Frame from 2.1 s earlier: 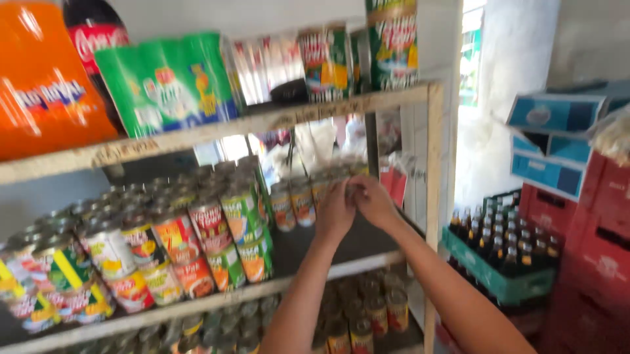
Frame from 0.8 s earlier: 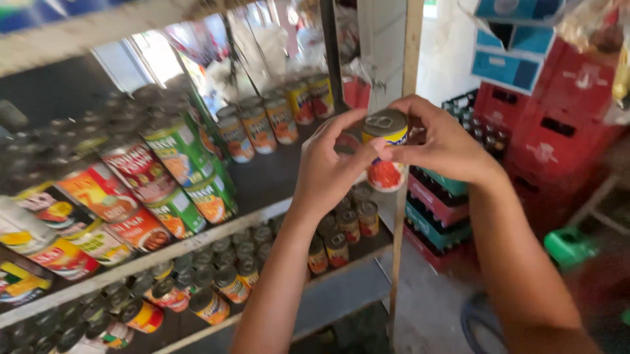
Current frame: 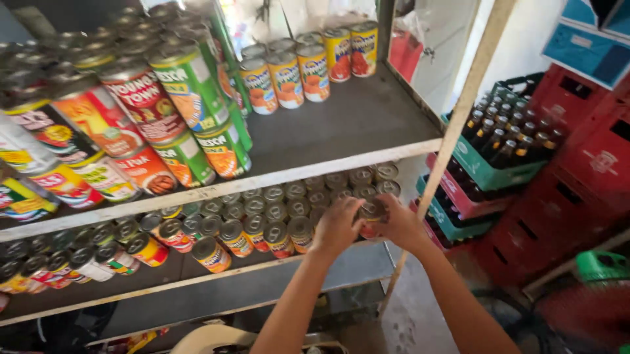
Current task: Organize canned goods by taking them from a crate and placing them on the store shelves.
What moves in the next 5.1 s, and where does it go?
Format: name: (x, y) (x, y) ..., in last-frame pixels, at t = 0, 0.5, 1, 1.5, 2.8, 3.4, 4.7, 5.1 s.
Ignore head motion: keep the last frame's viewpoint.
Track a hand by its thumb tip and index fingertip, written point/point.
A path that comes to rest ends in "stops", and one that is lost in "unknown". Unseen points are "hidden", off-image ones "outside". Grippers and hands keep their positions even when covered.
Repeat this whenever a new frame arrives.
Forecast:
yellow Argentina corned beef can: (372, 217) (370, 219) (372, 235) stops
orange-yellow Argentina meat loaf can: (314, 74) (314, 74) (314, 74) (314, 74) (417, 106) (400, 217) (397, 218) (395, 230)
left hand: (363, 221)/(362, 201) (361, 221)/(360, 215) (375, 214)/(375, 192) (349, 153)/(350, 136) (421, 135)/(396, 78) (402, 232)/(397, 201) (399, 229)/(387, 199) (387, 202)/(392, 181)
right hand: (370, 227)/(379, 198) (376, 226)/(377, 201) (383, 213)/(378, 195) (353, 152)/(354, 139) (414, 124)/(443, 94) (395, 231)/(403, 212) (410, 223)/(404, 212) (396, 211)/(396, 191)

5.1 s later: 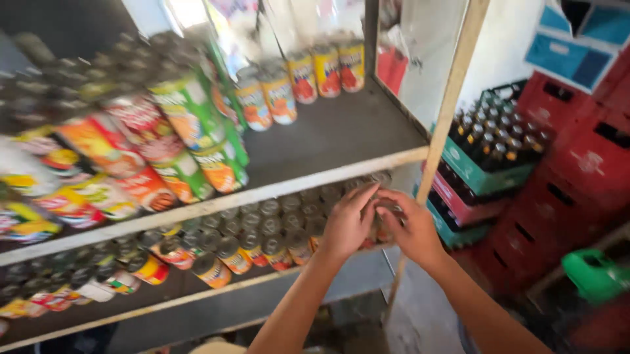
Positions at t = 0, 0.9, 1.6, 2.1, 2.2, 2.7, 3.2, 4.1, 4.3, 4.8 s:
orange-yellow Argentina meat loaf can: (280, 96) (266, 103) (267, 188) (268, 233) (262, 232) (247, 228) (218, 235) stops
orange-yellow Argentina meat loaf can: (253, 104) (253, 104) (253, 104) (253, 104) (253, 104) (253, 104) (253, 104) (249, 109) (259, 111) (278, 219)
left hand: (373, 202)/(376, 182) (271, 123)/(263, 109) (287, 212)/(253, 155) (280, 247)/(263, 216) (273, 243)/(256, 214) (257, 239)/(241, 219) (263, 247)/(255, 233) (267, 122)/(246, 102) (272, 126)/(245, 103) (293, 222)/(265, 180)
right hand: (381, 210)/(381, 191) (272, 119)/(275, 106) (295, 202)/(302, 137) (278, 243)/(283, 209) (270, 240)/(275, 209) (250, 241)/(253, 226) (271, 257)/(264, 229) (267, 126)/(255, 105) (276, 127)/(279, 117) (305, 209)/(311, 160)

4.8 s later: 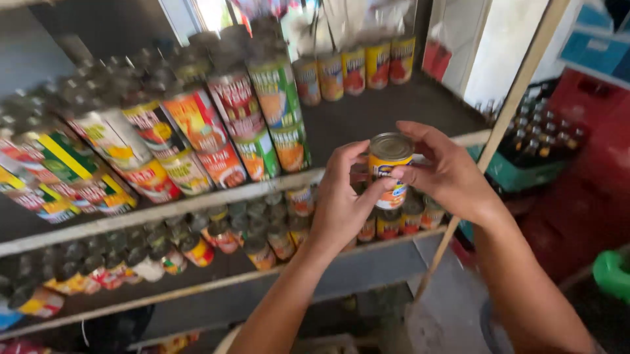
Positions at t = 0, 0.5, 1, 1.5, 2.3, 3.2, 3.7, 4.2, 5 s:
orange-yellow Argentina meat loaf can: (390, 171) (335, 197) (329, 189) (339, 192) stops
yellow Argentina corned beef can: (402, 60) (402, 60) (402, 60) (402, 60) (396, 65) (411, 62) (412, 182) (367, 189) (369, 187)
left hand: (391, 179)/(364, 140) (339, 208)/(324, 187) (334, 210)/(329, 203) (360, 194)/(356, 176) (400, 56)/(393, 39) (398, 63)/(396, 45) (414, 201)/(401, 159) (370, 193)/(354, 173) (365, 197)/(353, 173)
right hand: (397, 169)/(400, 125) (340, 207)/(344, 178) (336, 200)/(336, 175) (362, 194)/(360, 173) (407, 48)/(409, 30) (403, 67)/(418, 43) (421, 201)/(417, 158) (374, 193)/(373, 163) (379, 196)/(390, 173)

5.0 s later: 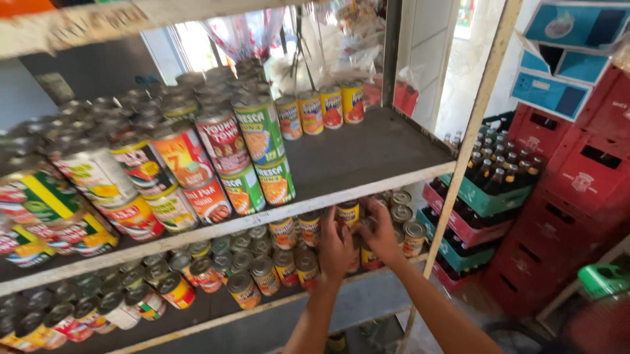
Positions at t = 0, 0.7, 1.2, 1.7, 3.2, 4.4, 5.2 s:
yellow Argentina corned beef can: (353, 103) (353, 103) (353, 104) (358, 105) (373, 211) (366, 225) (366, 225)
yellow Argentina corned beef can: (332, 108) (332, 108) (332, 108) (332, 108) (332, 108) (329, 116) (429, 201)
left hand: (344, 225)/(332, 203) (373, 127)/(370, 97) (362, 118)/(351, 89) (365, 119)/(346, 88) (376, 231)/(369, 209) (330, 119)/(323, 103) (437, 220)/(416, 183)
right hand: (358, 223)/(367, 201) (383, 121)/(376, 97) (364, 114)/(356, 95) (366, 111)/(372, 106) (386, 216)/(386, 203) (333, 112)/(333, 106) (432, 214)/(446, 186)

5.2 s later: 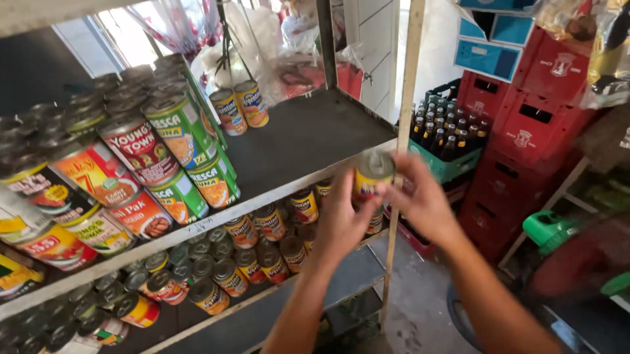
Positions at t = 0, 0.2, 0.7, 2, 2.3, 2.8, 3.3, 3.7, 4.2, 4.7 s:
yellow Argentina corned beef can: (374, 178) (369, 195) (349, 182) (348, 197) stops
orange-yellow Argentina meat loaf can: (252, 104) (252, 104) (252, 104) (254, 113) (253, 109) (282, 102) (222, 246) (181, 272) (177, 276) (174, 282)
left hand: (383, 195)/(360, 161) (375, 206)/(358, 184) (350, 200)/(337, 179) (265, 125)/(254, 100) (264, 120)/(255, 100) (292, 108)/(268, 84) (241, 262)/(209, 228) (199, 272)/(167, 259) (196, 278)/(175, 270) (230, 265)/(221, 246)
right hand: (380, 190)/(389, 160) (371, 209)/(373, 185) (353, 186)/(354, 166) (276, 120)/(258, 98) (265, 118)/(260, 99) (284, 103)/(292, 66) (248, 258)/(233, 234) (199, 276)/(181, 260) (195, 281)/(174, 261) (240, 267)/(222, 248)

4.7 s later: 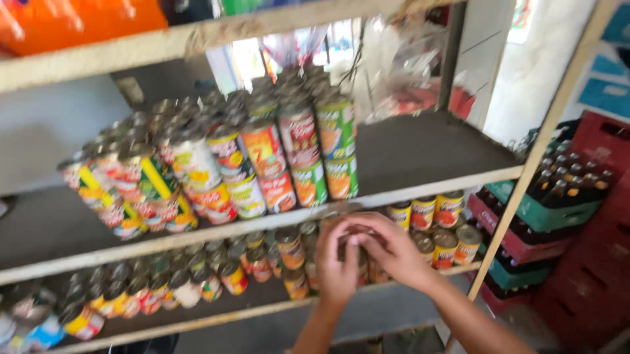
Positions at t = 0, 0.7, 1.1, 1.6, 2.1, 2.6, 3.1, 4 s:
orange-yellow Argentina meat loaf can: (363, 122) (363, 122) (359, 115) (438, 107) (407, 263) (317, 242) stops
left hand: (352, 237)/(347, 220) (370, 126)/(346, 115) (357, 124)/(341, 115) (413, 126)/(393, 107) (419, 288)/(395, 259) (323, 269)/(305, 250) (325, 281)/(319, 261) outside
right hand: (360, 241)/(349, 221) (370, 130)/(361, 126) (359, 131)/(355, 111) (415, 127)/(411, 97) (411, 281)/(406, 245) (317, 253)/(321, 228) (330, 260)/(336, 240) outside

